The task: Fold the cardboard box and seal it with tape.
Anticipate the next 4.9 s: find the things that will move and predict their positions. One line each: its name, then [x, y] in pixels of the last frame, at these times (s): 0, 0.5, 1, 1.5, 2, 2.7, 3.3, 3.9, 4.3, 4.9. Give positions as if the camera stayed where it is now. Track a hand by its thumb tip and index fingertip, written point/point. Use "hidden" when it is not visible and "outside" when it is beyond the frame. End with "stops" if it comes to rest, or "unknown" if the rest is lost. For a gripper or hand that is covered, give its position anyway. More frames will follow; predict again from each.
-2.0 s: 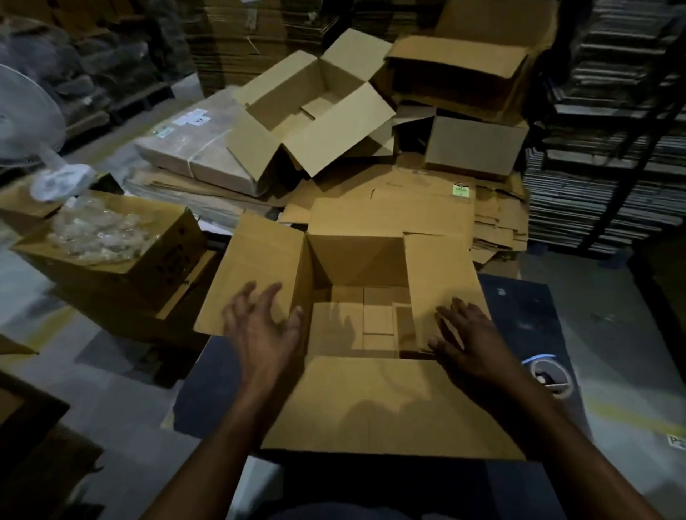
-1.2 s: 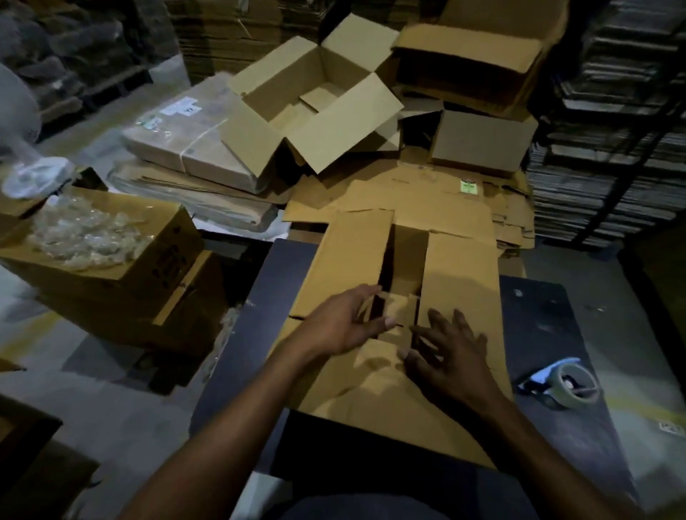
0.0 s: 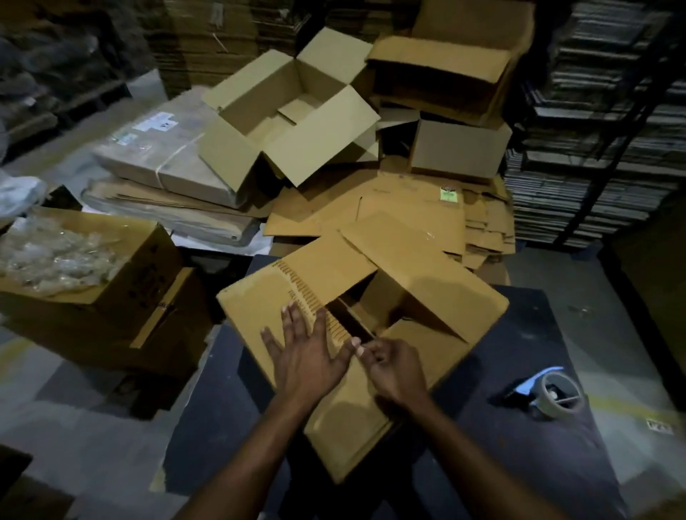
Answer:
brown printed cardboard box: [362, 332] [369, 328] [350, 321] [357, 323] [374, 322] [424, 327] [421, 321] [395, 327] [392, 334] [370, 338]
blue tape dispenser with tape roll: [549, 392] [549, 392] [549, 392] [549, 392] [544, 394] [573, 282] [367, 238] [343, 251] [342, 252] [343, 263]
left hand: [355, 335]/[320, 302] [341, 315]/[307, 292] [324, 309]/[307, 291] [398, 349]/[388, 303] [431, 340]/[407, 304] [495, 324]/[453, 294] [373, 303]/[359, 279] [322, 285]/[324, 276] [322, 292]/[325, 282] [303, 242]/[333, 268]
right hand: [356, 346]/[357, 356] [492, 297]/[537, 304] [360, 363]/[367, 324] [409, 346]/[397, 329] [541, 393]/[532, 366] [569, 286]/[586, 274] [384, 257]/[377, 226] [362, 268]/[355, 238] [361, 272]/[355, 241] [364, 280]/[356, 251]

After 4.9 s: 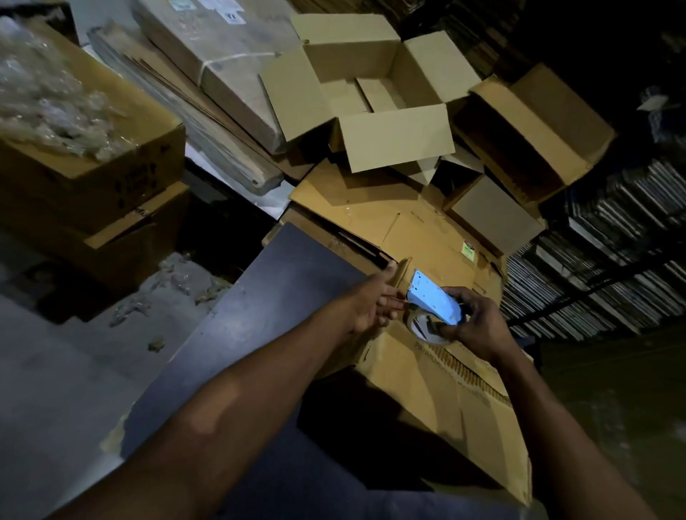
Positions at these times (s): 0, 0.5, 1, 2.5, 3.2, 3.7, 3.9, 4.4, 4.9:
brown printed cardboard box: [423, 391] [420, 387] [420, 387] [421, 386] [437, 387] [447, 385] [445, 393] [449, 394] [456, 381]
blue tape dispenser with tape roll: [432, 309] [431, 308] [440, 331] [415, 322] [467, 361] [458, 348] [478, 360] [513, 397] [536, 405]
left hand: [394, 263]/[404, 299] [394, 283]/[386, 291] [372, 299]/[370, 310] [412, 353]/[397, 294] [418, 365]/[406, 309] [433, 373]/[428, 315] [435, 374]/[428, 317] [436, 376]/[430, 318] [463, 391]/[447, 334]
right hand: [435, 330]/[438, 297] [437, 330]/[435, 290] [449, 352]/[439, 315] [425, 343]/[408, 312] [470, 382]/[458, 354] [451, 364]/[445, 345] [476, 368]/[450, 344] [511, 403]/[485, 380] [506, 399]/[492, 371]

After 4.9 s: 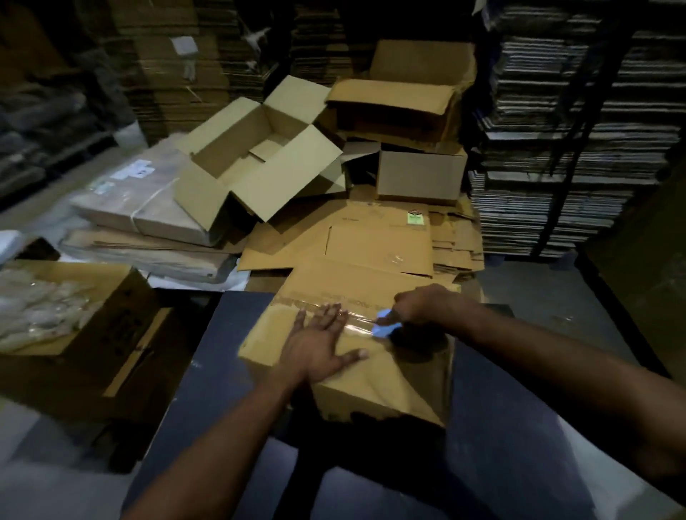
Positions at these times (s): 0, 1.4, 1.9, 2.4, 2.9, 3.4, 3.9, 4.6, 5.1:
brown printed cardboard box: [354, 343] [345, 331] [344, 332] [348, 329] [355, 333] [366, 333] [361, 321] [349, 317] [349, 323]
blue tape dispenser with tape roll: [394, 325] [418, 341] [430, 347] [482, 367] [442, 375] [479, 411] [493, 399] stops
left hand: [361, 348]/[343, 307] [392, 374]/[374, 315] [400, 362]/[385, 315] [396, 367]/[383, 317] [394, 371]/[383, 318] [400, 379]/[384, 318] [387, 365]/[379, 308] [395, 373]/[382, 311] [390, 359]/[390, 317]
right hand: [395, 334]/[386, 316] [431, 347]/[400, 323] [438, 351]/[415, 326] [503, 382]/[459, 351] [453, 376]/[443, 360] [497, 407]/[464, 397] [441, 378]/[447, 339] [400, 372]/[402, 357] [407, 355]/[409, 336]

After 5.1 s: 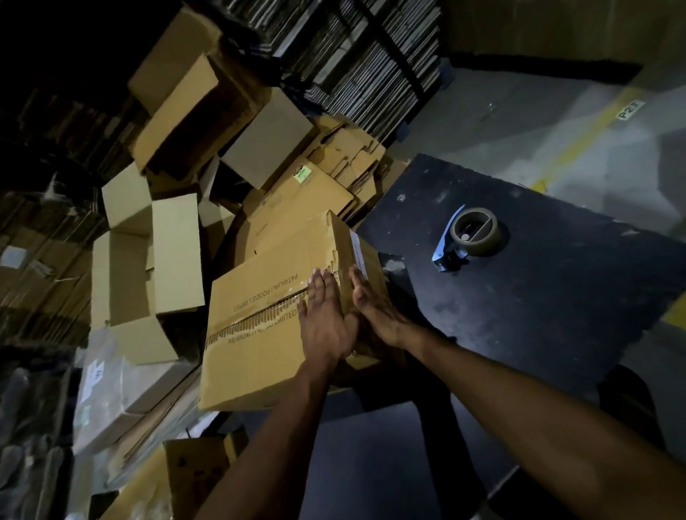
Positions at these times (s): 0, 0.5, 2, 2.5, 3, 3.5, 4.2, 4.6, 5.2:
brown printed cardboard box: [287, 316] [289, 318] [310, 333] [306, 327] [303, 322] [302, 327] [302, 285] [295, 281] [295, 280]
blue tape dispenser with tape roll: [467, 237] [467, 237] [467, 237] [467, 237] [467, 237] [467, 237] [467, 237] [467, 237] [465, 255]
left hand: [350, 302]/[323, 271] [359, 309]/[336, 274] [215, 494]/[209, 472] unknown
right hand: [354, 285]/[354, 267] [352, 285]/[358, 264] [227, 457]/[214, 408] unknown

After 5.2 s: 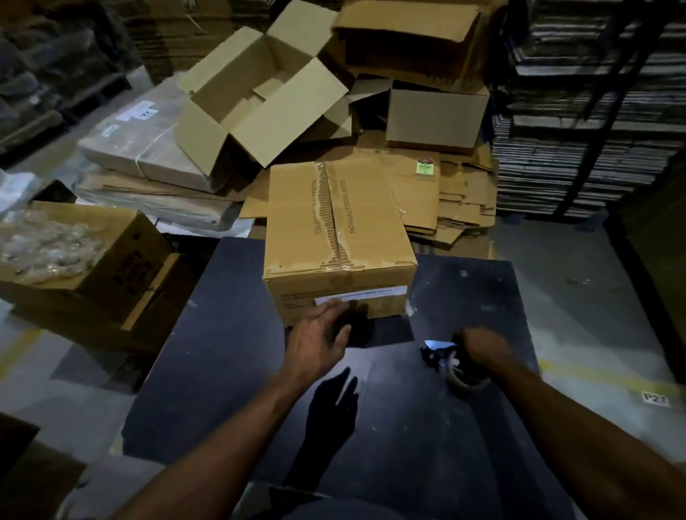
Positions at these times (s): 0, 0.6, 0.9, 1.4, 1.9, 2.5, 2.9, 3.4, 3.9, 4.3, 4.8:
brown printed cardboard box: [338, 238] [338, 238] [338, 238] [338, 238] [338, 238] [338, 238] [338, 238] [331, 231] [346, 233] [326, 252] [319, 247]
blue tape dispenser with tape roll: [456, 362] [341, 344] [298, 319] [257, 286] [298, 267] [295, 271] [294, 272] [296, 270] [334, 265] [317, 283] [338, 284]
left hand: [346, 326]/[345, 305] [295, 322]/[334, 344] [271, 300]/[297, 309] [237, 272]/[248, 286] [240, 280]/[245, 293] [247, 283]/[256, 298] [261, 287]/[266, 298] [256, 286]/[244, 276] [268, 293]/[282, 274] [249, 297]/[252, 273] [290, 296]/[300, 276]
right hand: [457, 349]/[454, 341] [360, 343]/[357, 325] [314, 336]/[311, 291] [282, 297]/[259, 270] [320, 269]/[296, 255] [318, 274]/[298, 263] [316, 279]/[301, 268] [317, 272]/[297, 266] [334, 261]/[353, 255] [333, 289]/[319, 273] [354, 286]/[347, 279]

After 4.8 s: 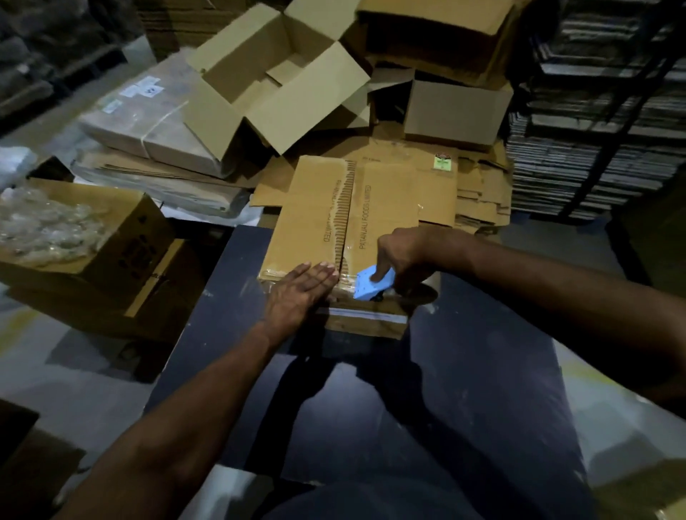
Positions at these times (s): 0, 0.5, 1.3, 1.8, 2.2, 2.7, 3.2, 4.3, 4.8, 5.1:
blue tape dispenser with tape roll: [384, 283] [432, 293] [489, 308] [466, 320] [451, 332] [493, 370] [503, 363] stops
left hand: [321, 292]/[332, 271] [331, 295]/[336, 268] [387, 296]/[386, 277] [385, 300]/[391, 279] [385, 317]/[392, 281] [403, 325]/[419, 290] [376, 293]/[400, 282] [402, 277]/[441, 277] [401, 279]/[440, 279] [409, 282]/[444, 280]
right hand: [397, 285]/[386, 277] [420, 288]/[434, 287] [500, 308]/[473, 300] [492, 325]/[458, 309] [463, 329]/[454, 318] [507, 372]/[489, 369] [423, 340]/[425, 293] [435, 329]/[468, 295] [417, 327]/[447, 304] [478, 278]/[474, 279]

